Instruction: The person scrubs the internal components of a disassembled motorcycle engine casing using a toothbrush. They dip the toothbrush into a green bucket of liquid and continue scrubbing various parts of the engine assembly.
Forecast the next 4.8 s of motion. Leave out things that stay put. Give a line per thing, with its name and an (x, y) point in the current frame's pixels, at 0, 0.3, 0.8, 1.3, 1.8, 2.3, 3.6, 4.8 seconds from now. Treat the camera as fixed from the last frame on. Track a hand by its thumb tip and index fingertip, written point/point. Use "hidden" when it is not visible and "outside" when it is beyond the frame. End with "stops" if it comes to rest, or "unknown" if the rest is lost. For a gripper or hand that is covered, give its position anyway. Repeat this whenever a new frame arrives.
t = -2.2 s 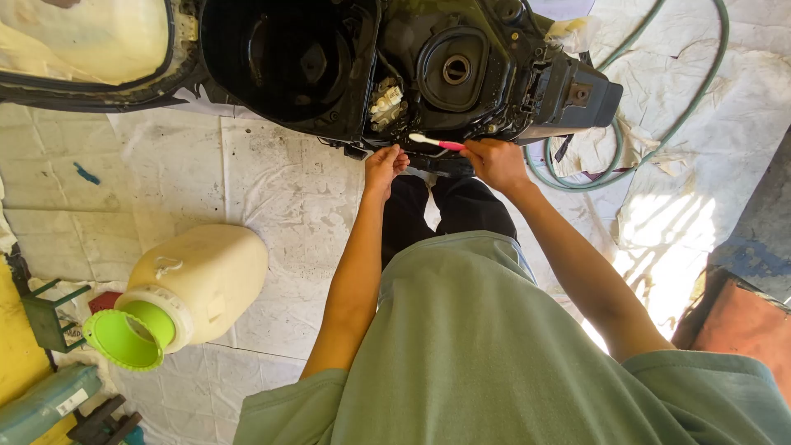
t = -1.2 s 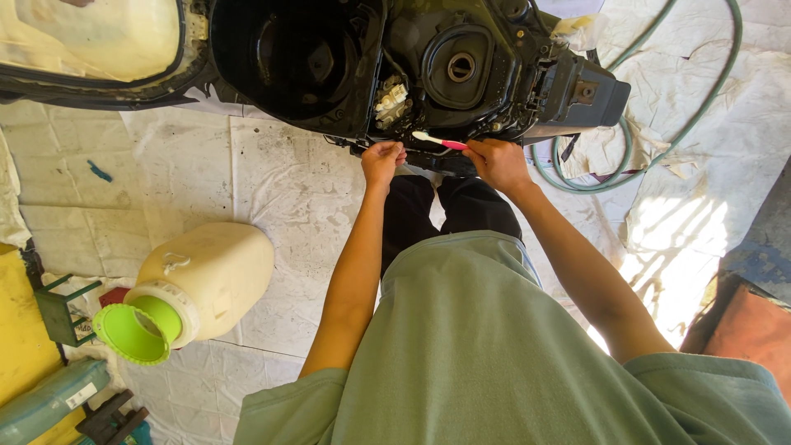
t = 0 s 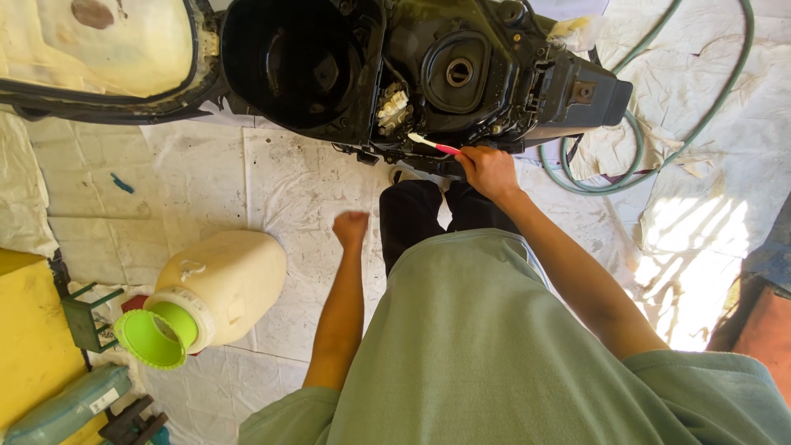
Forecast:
left hand: (370, 213)/(364, 217) (388, 235)/(381, 243) (360, 149)/(350, 142) (368, 149)/(358, 134) (358, 169)/(354, 167) (389, 235)/(382, 231) (360, 147)/(354, 142) (362, 168)/(356, 149)

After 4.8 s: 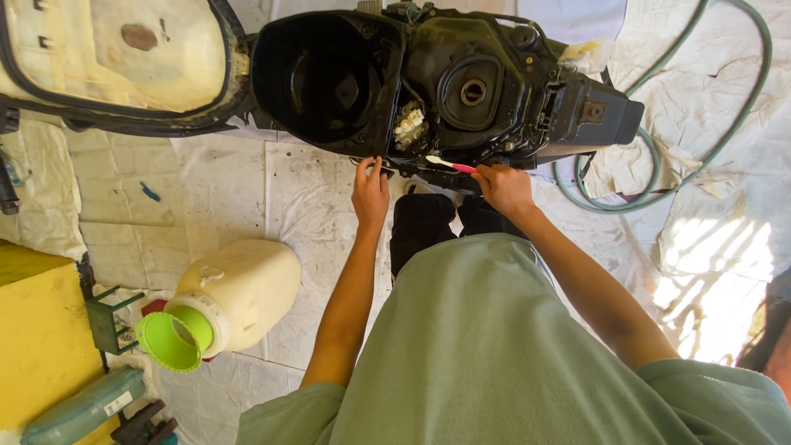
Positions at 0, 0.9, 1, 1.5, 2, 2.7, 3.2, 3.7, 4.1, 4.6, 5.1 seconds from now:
pink and white toothbrush: (457, 167) (459, 158) (460, 165) (476, 150) (469, 171) (471, 169) (472, 159) (476, 155) (468, 159) (478, 152) (482, 153)
left hand: (384, 176)/(380, 157) (388, 248)/(392, 250) (389, 228)/(397, 233) (386, 166)/(383, 143) (389, 173)/(381, 140) (392, 253)/(394, 255) (383, 267)/(385, 261) (371, 174)/(372, 158) (389, 166)/(377, 133) (384, 169)/(376, 133) (381, 168)/(374, 133)
right hand: (474, 173)/(479, 171) (475, 167)/(480, 165) (476, 172)/(480, 171) (490, 161)/(494, 157) (486, 180)/(490, 176) (488, 178)/(492, 174) (489, 166)/(493, 163) (494, 165)/(498, 160) (487, 168)/(491, 166) (492, 164)/(497, 164) (491, 171)/(494, 170)

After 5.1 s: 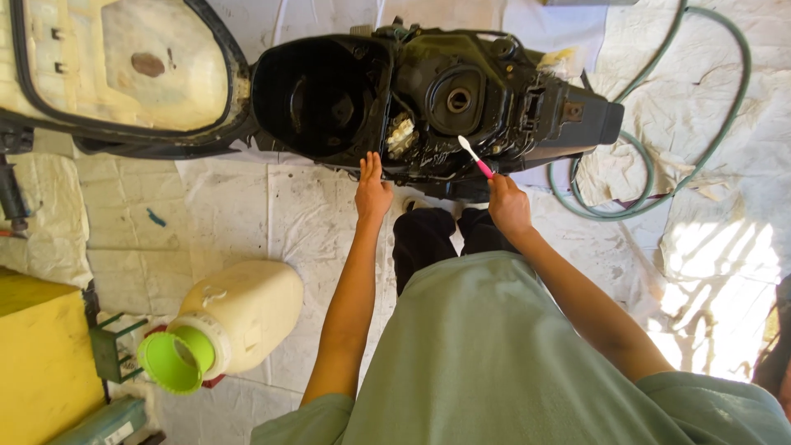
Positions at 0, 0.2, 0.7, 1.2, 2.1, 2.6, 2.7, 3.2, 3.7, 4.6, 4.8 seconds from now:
pink and white toothbrush: (480, 163) (489, 161) (459, 163) (445, 171) (462, 160) (455, 168) (472, 162) (447, 185) (444, 191) (444, 189) (433, 196)
left hand: (384, 184)/(375, 152) (385, 184)/(374, 151) (374, 186)/(370, 152) (362, 180)/(368, 149) (366, 169)/(371, 152) stops
right hand: (489, 180)/(492, 179) (495, 180)/(497, 180) (462, 181)/(467, 182) (440, 190)/(445, 189) (455, 180)/(455, 184) (445, 185)/(447, 188) (459, 177)/(461, 181) (438, 198)/(434, 201) (432, 203)/(428, 210) (432, 200)/(431, 206) (421, 209)/(419, 215)

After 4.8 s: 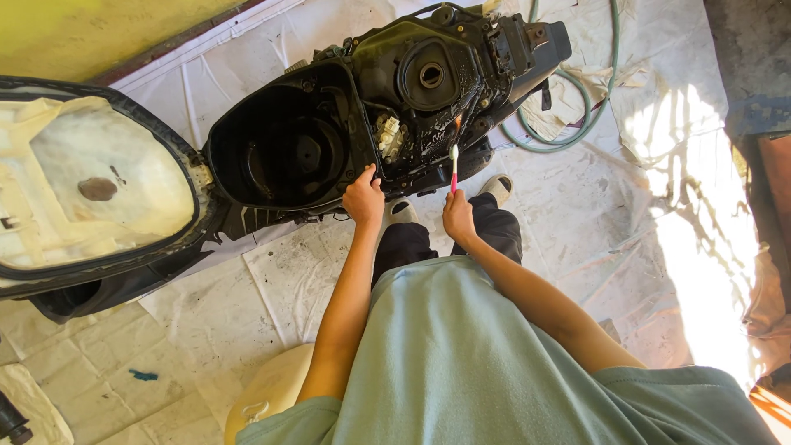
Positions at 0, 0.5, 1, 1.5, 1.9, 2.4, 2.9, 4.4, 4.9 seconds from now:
pink and white toothbrush: (454, 176) (440, 176) (427, 168) (432, 176) (432, 172) (409, 179) (403, 181) (413, 191) (421, 188)
right hand: (448, 192)/(447, 200) (448, 194)/(452, 194) (439, 184)/(445, 180) (442, 191)/(448, 192) (445, 183)/(452, 183) (427, 186)/(429, 185) (424, 177)/(424, 177) (432, 195)/(433, 193) (433, 195)/(439, 198)

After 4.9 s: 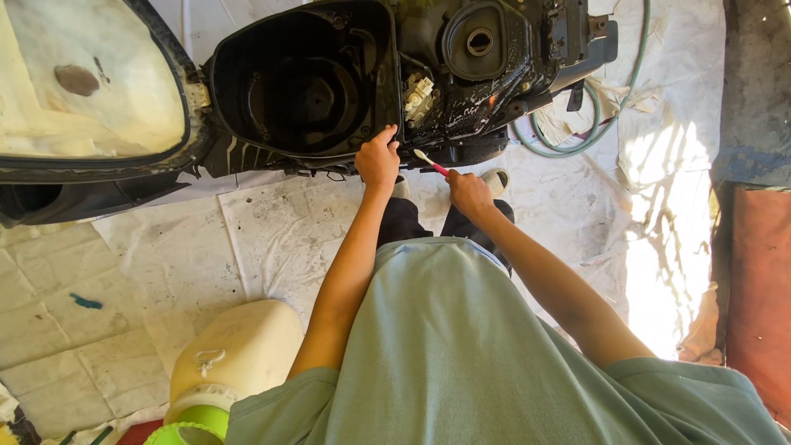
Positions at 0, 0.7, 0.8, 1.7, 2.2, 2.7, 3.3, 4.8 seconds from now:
pink and white toothbrush: (436, 167) (466, 153) (478, 154) (461, 135) (465, 146) (460, 145) (465, 135) (459, 157)
right hand: (448, 177)/(452, 180) (484, 165)/(486, 166) (492, 167)/(496, 166) (480, 142)/(479, 139) (484, 151)/(481, 148) (477, 146)/(478, 147) (488, 135)/(488, 140) (467, 169)/(469, 162)

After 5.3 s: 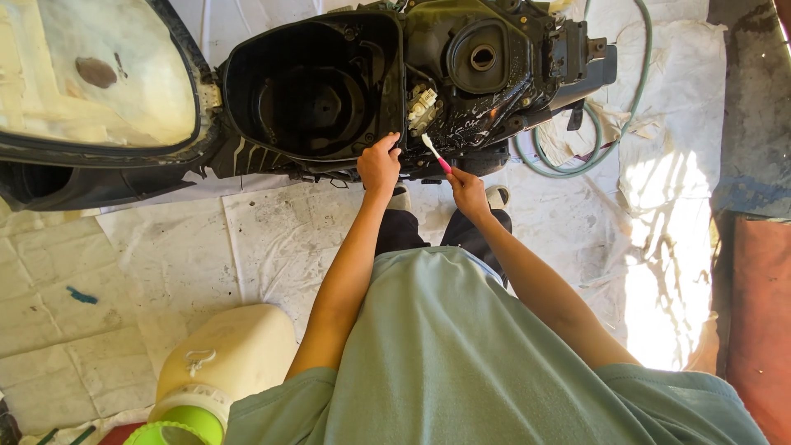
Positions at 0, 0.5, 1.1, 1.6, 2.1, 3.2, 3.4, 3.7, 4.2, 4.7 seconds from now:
pink and white toothbrush: (441, 161) (427, 158) (425, 161) (420, 158) (414, 161) (409, 162) (413, 165) (445, 165) (457, 160) (446, 141)
right hand: (447, 175)/(448, 168) (435, 174)/(435, 167) (435, 173)/(433, 169) (431, 165)/(431, 156) (427, 174)/(428, 163) (417, 173)/(418, 173) (422, 175)/(423, 173) (460, 173)/(459, 168) (465, 176)/(463, 169) (452, 158)/(453, 152)

